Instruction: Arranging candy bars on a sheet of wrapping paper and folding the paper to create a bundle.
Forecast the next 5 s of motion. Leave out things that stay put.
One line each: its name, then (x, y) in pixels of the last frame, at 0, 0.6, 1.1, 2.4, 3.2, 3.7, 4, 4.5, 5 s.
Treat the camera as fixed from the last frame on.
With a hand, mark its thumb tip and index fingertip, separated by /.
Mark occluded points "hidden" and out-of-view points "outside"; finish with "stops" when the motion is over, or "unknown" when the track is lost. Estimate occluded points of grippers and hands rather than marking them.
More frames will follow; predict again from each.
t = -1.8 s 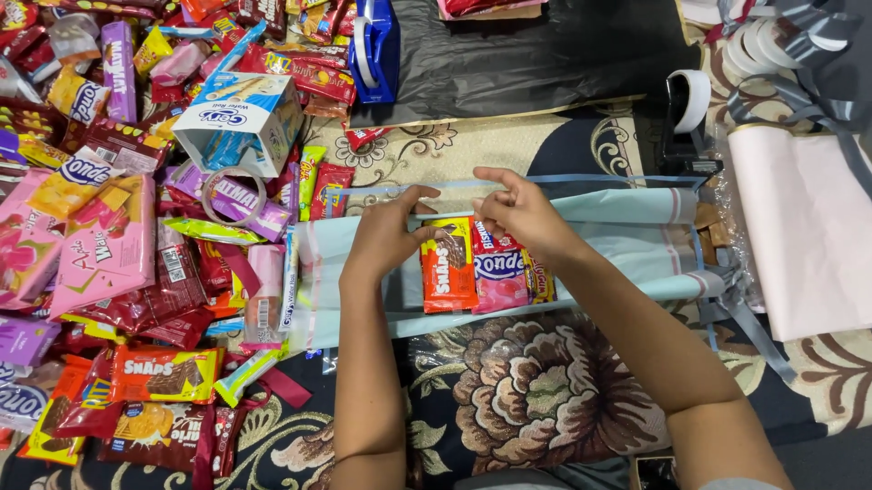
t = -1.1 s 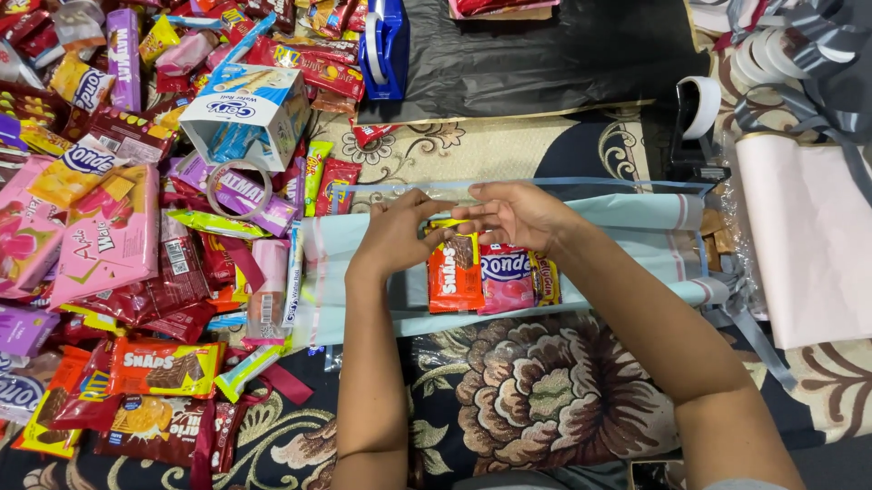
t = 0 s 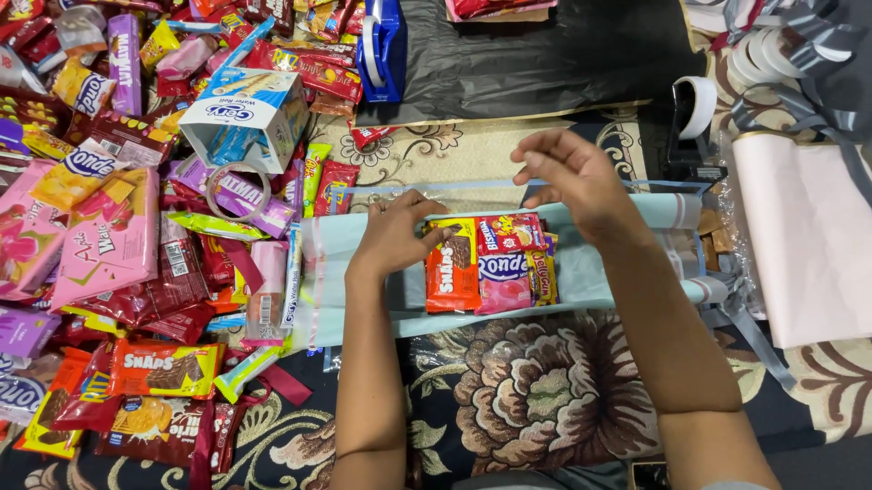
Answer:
piece of clear tape: (519, 169) (451, 221) (449, 223) hidden hidden hidden hidden hidden hidden
left hand: (449, 230)/(447, 213) (446, 232)/(447, 215) (445, 233)/(446, 213) (474, 318)/(467, 252) (439, 334)/(452, 280) (402, 335)/(426, 300) (403, 334)/(426, 297) (405, 328)/(424, 311) (406, 334)/(422, 317)
right hand: (530, 159)/(522, 143) (457, 220)/(455, 217) (478, 241)/(453, 232) (549, 325)/(546, 266) (567, 329)/(562, 273) (585, 303)/(576, 294) (582, 306)/(576, 298) (579, 318)/(574, 310) (591, 315)/(574, 301)

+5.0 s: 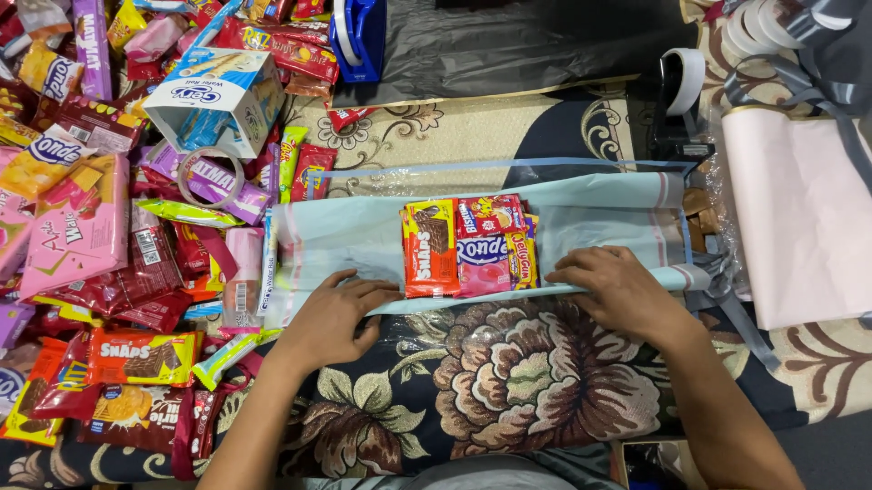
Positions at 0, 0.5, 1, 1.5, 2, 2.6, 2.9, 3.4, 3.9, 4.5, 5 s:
left hand: (382, 319)/(399, 301) (377, 298)/(392, 300) (392, 306)/(393, 297) (408, 327)/(400, 309) (428, 316)/(424, 306) (424, 313)/(421, 305) (420, 307)/(420, 298) (420, 299)/(427, 287) (418, 294)/(427, 286) (422, 306)/(424, 289) (377, 268)/(386, 242)
right hand: (571, 298)/(555, 283) (567, 274)/(556, 279) (541, 298)/(546, 272) (454, 305)/(445, 259) (445, 313)/(436, 286) (438, 301)/(435, 303) (439, 305)/(444, 306) (437, 306)/(443, 306) (437, 317)/(432, 292) (439, 301)/(431, 229) (428, 254)/(432, 197)

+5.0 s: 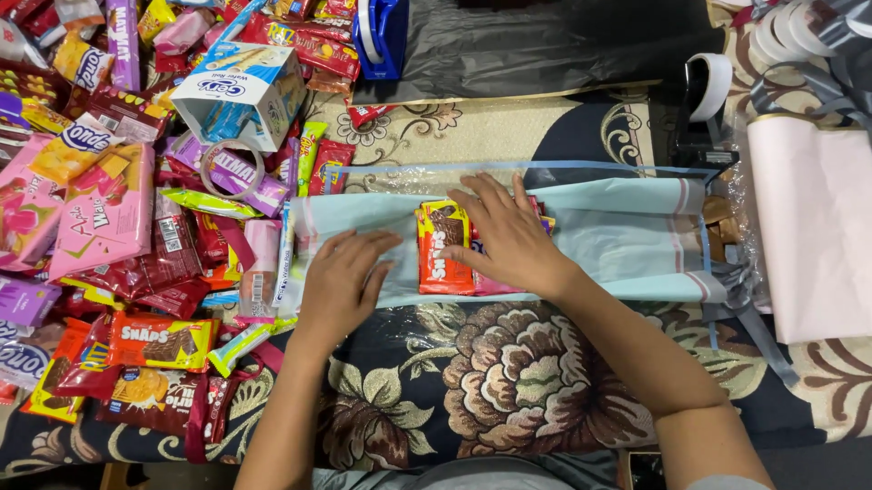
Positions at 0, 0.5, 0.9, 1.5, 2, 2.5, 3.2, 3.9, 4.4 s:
left hand: (392, 265)/(403, 239) (398, 215)/(400, 206) (411, 222)/(399, 216) (414, 230)/(404, 230) (419, 232)/(417, 236) (433, 236)/(416, 238) stops
right hand: (443, 252)/(450, 196) (437, 251)/(445, 196) (439, 251)/(448, 197) (437, 250)/(448, 197) (438, 250)/(449, 197) (437, 249)/(449, 190) (437, 249)/(441, 199) (545, 226)/(533, 229) (478, 245)/(454, 236)

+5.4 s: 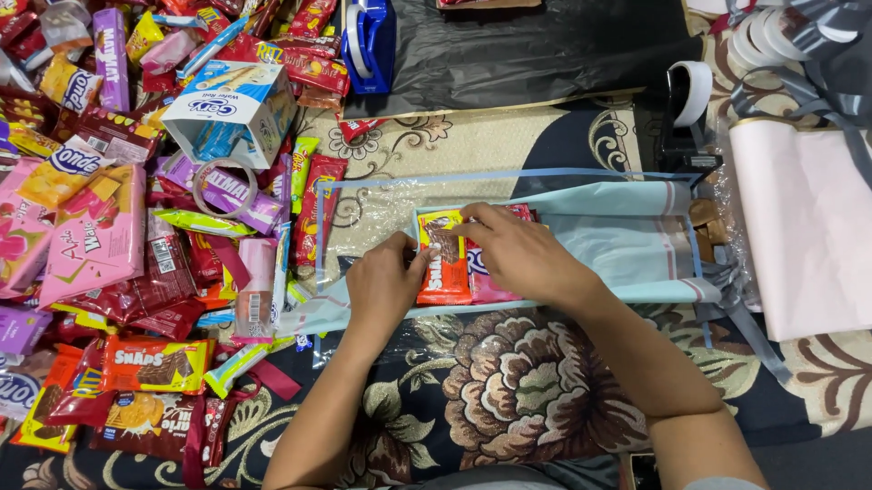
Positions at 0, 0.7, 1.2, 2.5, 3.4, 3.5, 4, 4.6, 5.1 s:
piece of clear tape: hidden (733, 131) (714, 135) (399, 200) (434, 212) (424, 217) hidden hidden hidden
left hand: (430, 253)/(412, 252) (438, 251)/(412, 258) (438, 250)/(413, 257) (430, 253)/(379, 209) (432, 251)/(402, 221) (424, 249)/(406, 229) (359, 274)/(391, 255) (389, 318)/(391, 294) (385, 292)/(398, 284)
right hand: (489, 252)/(457, 235) (756, 117)/(749, 134) (722, 123)/(722, 143) (419, 228)/(415, 210) (460, 221)/(470, 205) (448, 262)/(459, 247) (419, 316)/(426, 282) (421, 314)/(425, 279) (424, 314)/(428, 286)

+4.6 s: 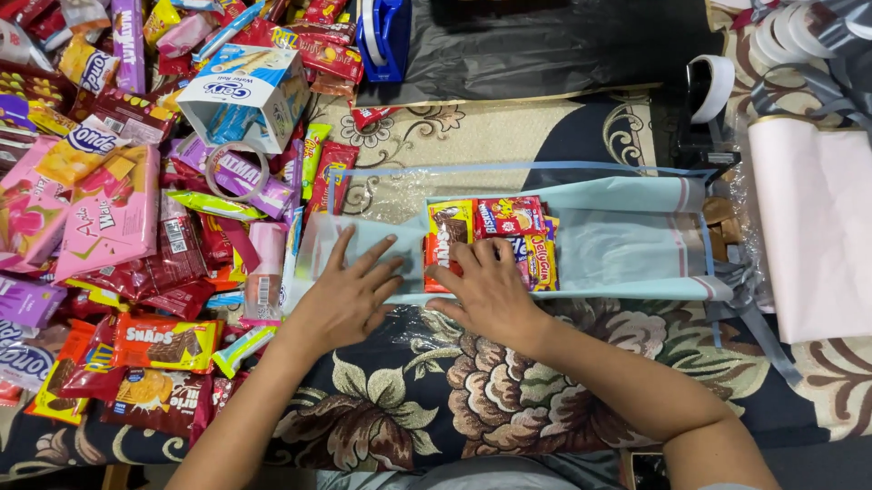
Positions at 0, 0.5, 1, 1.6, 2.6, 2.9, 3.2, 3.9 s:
left hand: (396, 305)/(399, 281) (393, 279)/(406, 271) (400, 283)/(405, 282) (407, 298)/(397, 288) (423, 256)/(413, 246) (421, 252)/(409, 237) (424, 273)/(423, 268) (439, 300)/(428, 256)
right hand: (428, 302)/(433, 268) (431, 302)/(436, 274) (428, 294)/(433, 270) (429, 297)/(433, 275) (431, 296)/(435, 275) (434, 294)/(435, 284) (442, 304)/(441, 274) (456, 310)/(447, 280)

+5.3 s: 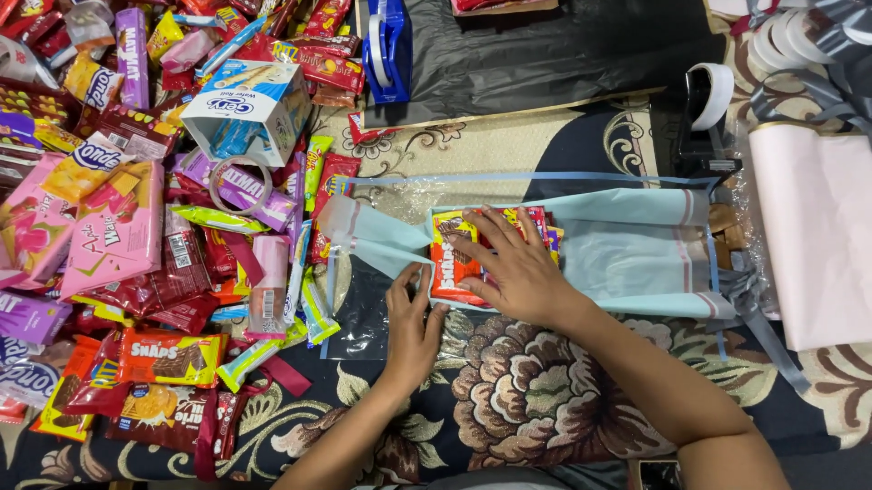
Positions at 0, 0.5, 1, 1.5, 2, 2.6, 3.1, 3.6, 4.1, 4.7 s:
piece of clear tape: hidden hidden hidden hidden (732, 128) (735, 135) (713, 197) (492, 238) (427, 276) hidden
left hand: (442, 304)/(426, 263) (443, 304)/(426, 265) (448, 309)/(429, 264) (447, 300)/(426, 255) (446, 303)/(424, 259) (447, 304)/(423, 260) (447, 304)/(422, 261) (449, 303)/(417, 257) (445, 302)/(410, 256) (449, 308)/(422, 263)
right hand: (462, 283)/(449, 242) (460, 283)/(449, 243) (461, 285)/(450, 244) (469, 278)/(458, 235) (744, 110)/(745, 120) (743, 124)/(747, 152) (715, 189)/(712, 202) (501, 247)/(497, 226) (441, 283)/(444, 270) (580, 267)/(564, 262)

